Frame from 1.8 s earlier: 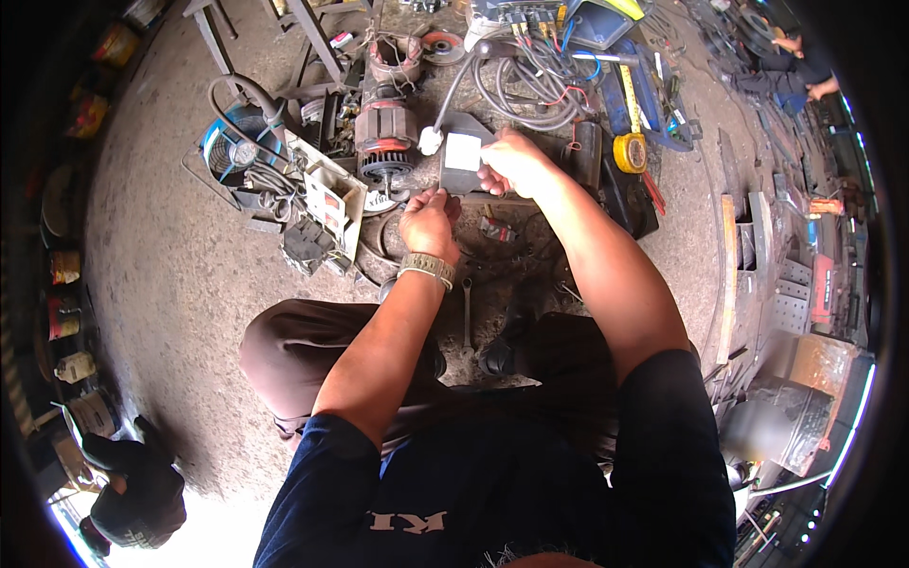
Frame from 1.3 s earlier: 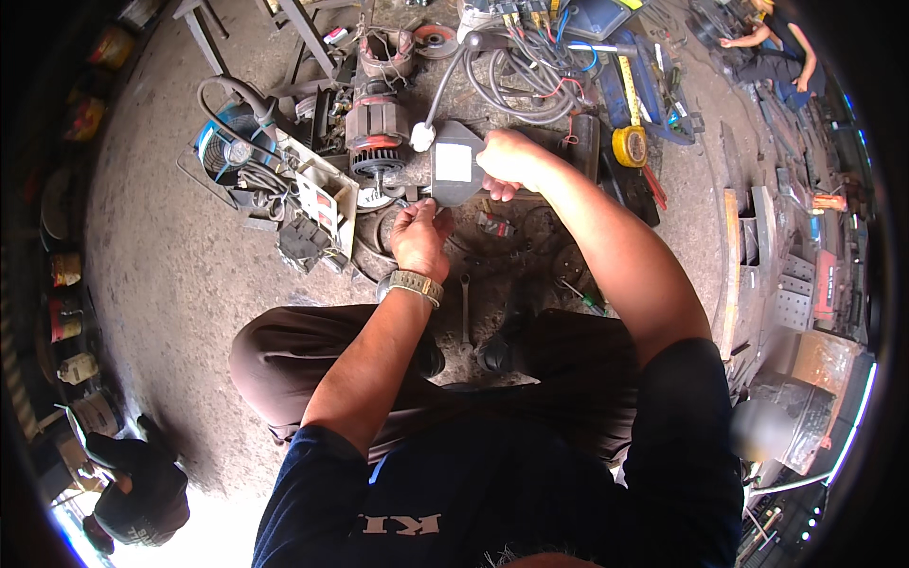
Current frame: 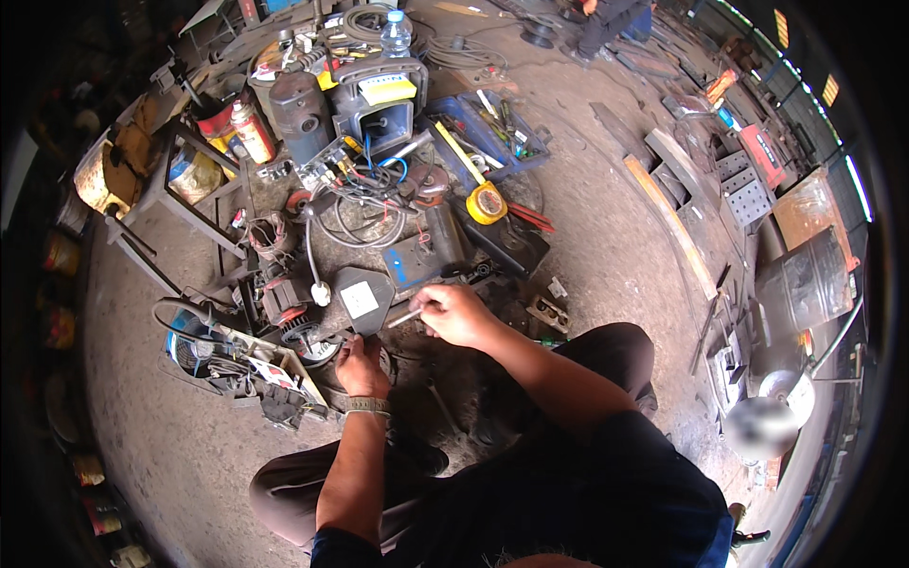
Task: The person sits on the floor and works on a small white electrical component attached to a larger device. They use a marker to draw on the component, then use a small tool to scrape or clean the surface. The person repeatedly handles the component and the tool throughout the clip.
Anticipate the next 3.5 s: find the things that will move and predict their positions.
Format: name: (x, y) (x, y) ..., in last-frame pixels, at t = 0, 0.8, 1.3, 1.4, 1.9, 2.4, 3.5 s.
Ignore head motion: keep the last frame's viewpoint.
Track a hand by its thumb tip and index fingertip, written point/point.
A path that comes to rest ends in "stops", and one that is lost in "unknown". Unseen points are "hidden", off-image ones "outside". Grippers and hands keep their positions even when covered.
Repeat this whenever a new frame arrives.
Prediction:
slim metal center punch: (408, 317) (462, 337) (449, 363) (447, 368) (436, 389) (429, 395) hidden
left hand: (356, 335)/(355, 334) (298, 342)/(309, 343) (284, 358)/(297, 352) (287, 354)/(298, 347) (305, 355)/(313, 348) (330, 342)/(337, 346) (350, 326)/(346, 323)
right hand: (422, 311)/(412, 304) (457, 341)/(456, 337) (423, 430)/(426, 431) (424, 438)/(427, 439) (438, 402)/(438, 396) (431, 404)/(443, 400) (441, 284)/(413, 272)

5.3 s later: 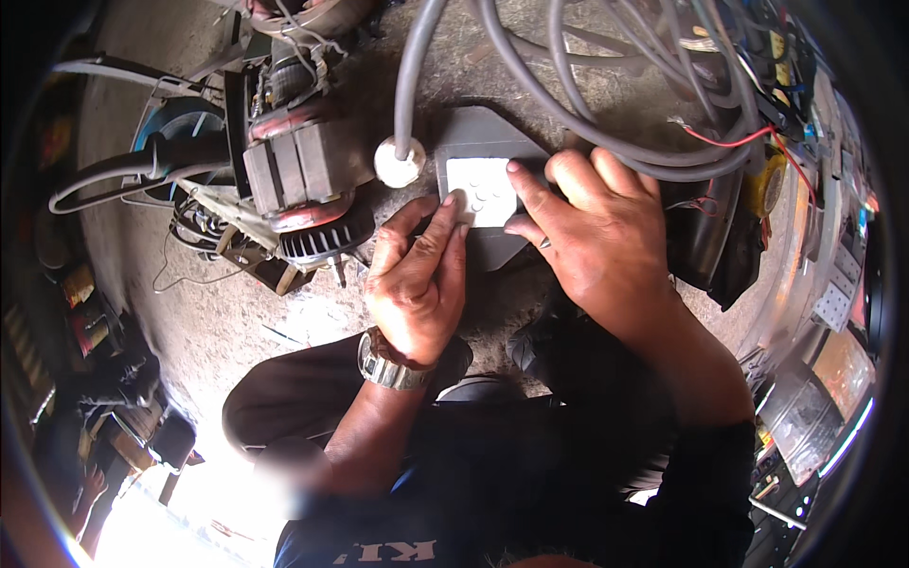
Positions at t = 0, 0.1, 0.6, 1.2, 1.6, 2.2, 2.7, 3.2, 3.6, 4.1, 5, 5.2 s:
slim metal center punch: (545, 243) (546, 243) (550, 236) (549, 237) (552, 245) (551, 248) (547, 254) (559, 260) hidden hidden hidden hidden
right hand: (521, 229)/(516, 169) (520, 231)/(513, 169) (522, 232)/(515, 160) (521, 231)/(511, 158) (521, 233)/(497, 179) (519, 235)/(506, 186) (518, 234)/(504, 193) (528, 230)/(518, 194) (529, 216)/(500, 173) (529, 211)/(503, 171) (522, 214)/(498, 171) (524, 215)/(495, 173)

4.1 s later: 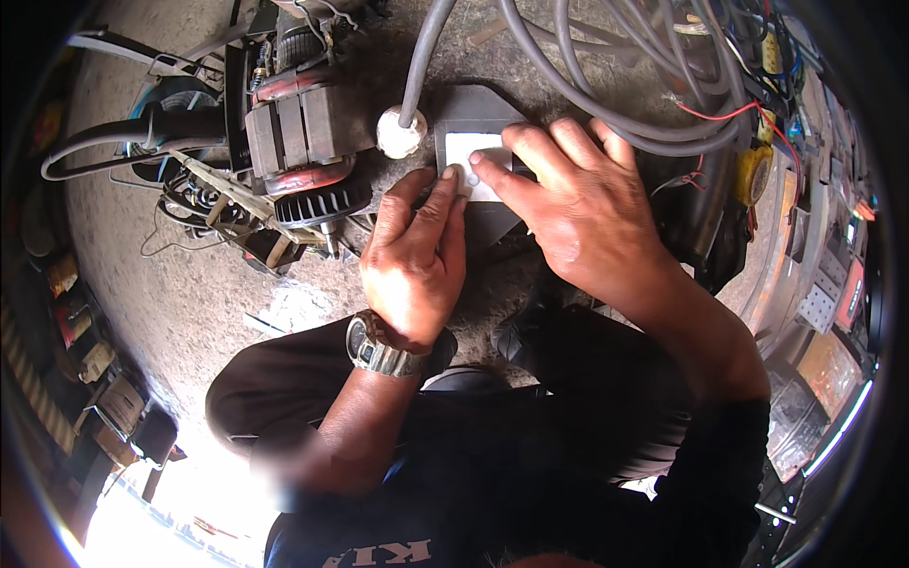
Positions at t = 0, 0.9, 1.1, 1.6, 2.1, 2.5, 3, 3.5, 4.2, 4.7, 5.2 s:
right hand: (523, 195)/(498, 155) (515, 199)/(493, 156) (518, 200)/(491, 158) (536, 210)/(511, 172) (553, 213)/(515, 179) (532, 214)/(485, 185) (521, 203)/(514, 149) stops

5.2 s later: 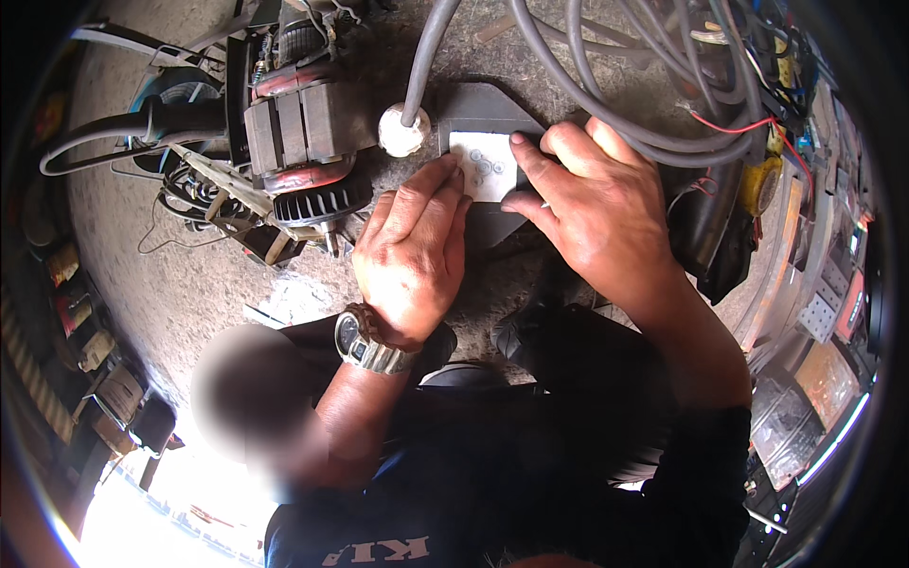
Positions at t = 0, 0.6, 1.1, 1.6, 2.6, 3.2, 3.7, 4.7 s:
dark steel cylinder: (716, 210) (716, 210) (716, 210) (716, 210) (716, 210) (701, 191) (704, 191) (730, 214)
left hand: (456, 203)/(461, 173) (461, 194)/(466, 177) (456, 185)/(466, 157) (457, 179)/(466, 155) (447, 154)/(449, 141) (435, 145)/(436, 137) stops
right hand: (519, 209)/(518, 144) (519, 202)/(526, 145) (514, 196)/(527, 141) (576, 227)/(569, 191) (713, 232)/(708, 223) (660, 136)/(668, 140) (664, 141)/(676, 139) (707, 145)/(694, 167)

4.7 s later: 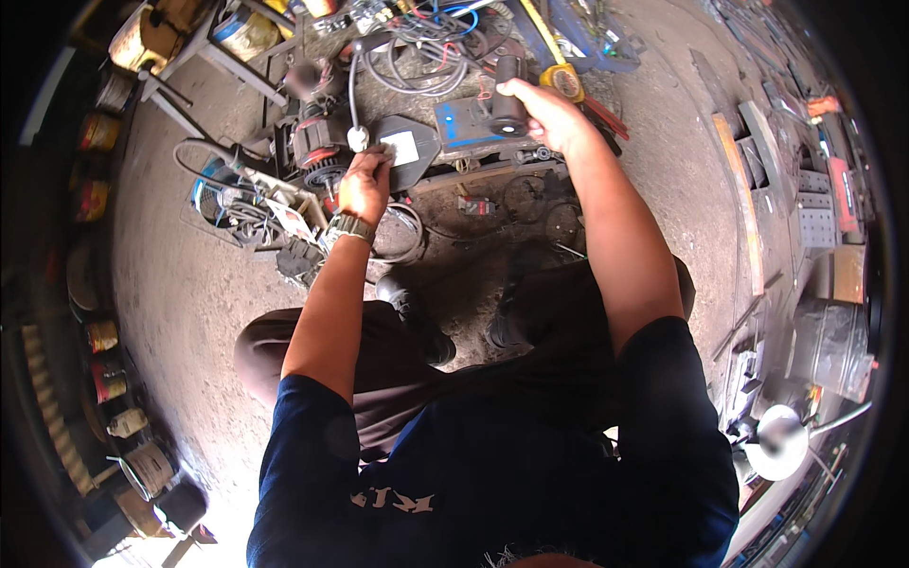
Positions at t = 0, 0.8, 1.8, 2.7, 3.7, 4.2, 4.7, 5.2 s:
slim metal center punch: hidden hidden hidden hidden (436, 135) (409, 126) (404, 132) (404, 131)
right hand: (501, 87)/(511, 104) (500, 63)/(497, 92) (498, 71)/(496, 91) (514, 88)/(540, 95) (439, 132)/(436, 126) (408, 127)/(406, 117) (402, 131)/(405, 122) (400, 130)/(405, 122)

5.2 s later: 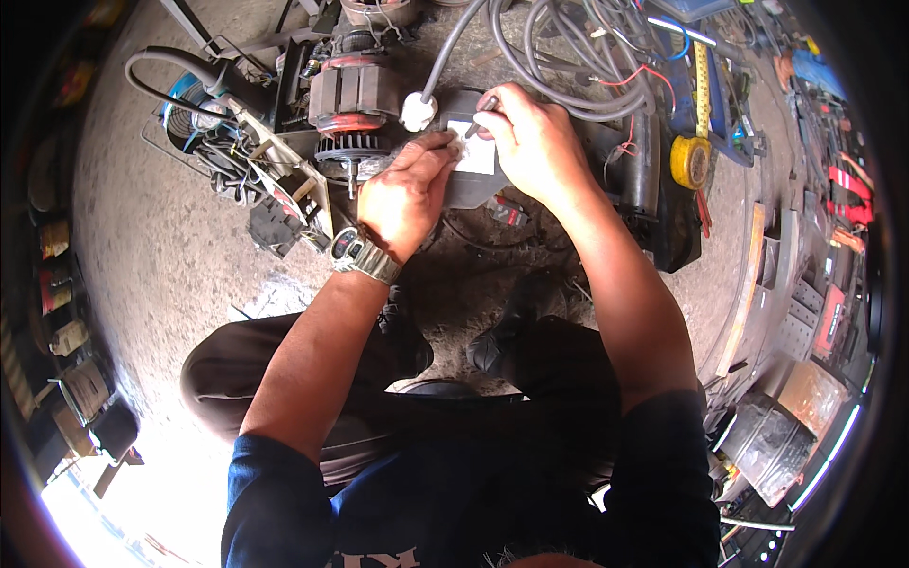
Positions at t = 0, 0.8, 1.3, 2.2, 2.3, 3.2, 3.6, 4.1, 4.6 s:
slim metal center punch: (480, 118) (477, 117) (473, 119) (466, 121) (464, 120) (477, 117) (475, 118) (467, 119) (440, 119)
left hand: (447, 166)/(454, 152) (446, 164)/(452, 152) (447, 160)/(451, 148) (444, 153)/(442, 140) (442, 155)/(442, 140) (480, 207)/(476, 158) (478, 211)/(475, 163) (450, 159)/(449, 132) (443, 136)/(437, 119)
right hand: (477, 115)/(486, 105) (482, 118)/(484, 107) (471, 129)/(479, 115) (469, 129)/(471, 115) (470, 127)/(471, 114) (477, 125)/(479, 113) (480, 126)/(479, 112) (474, 128)/(473, 113) (455, 129)/(462, 125)

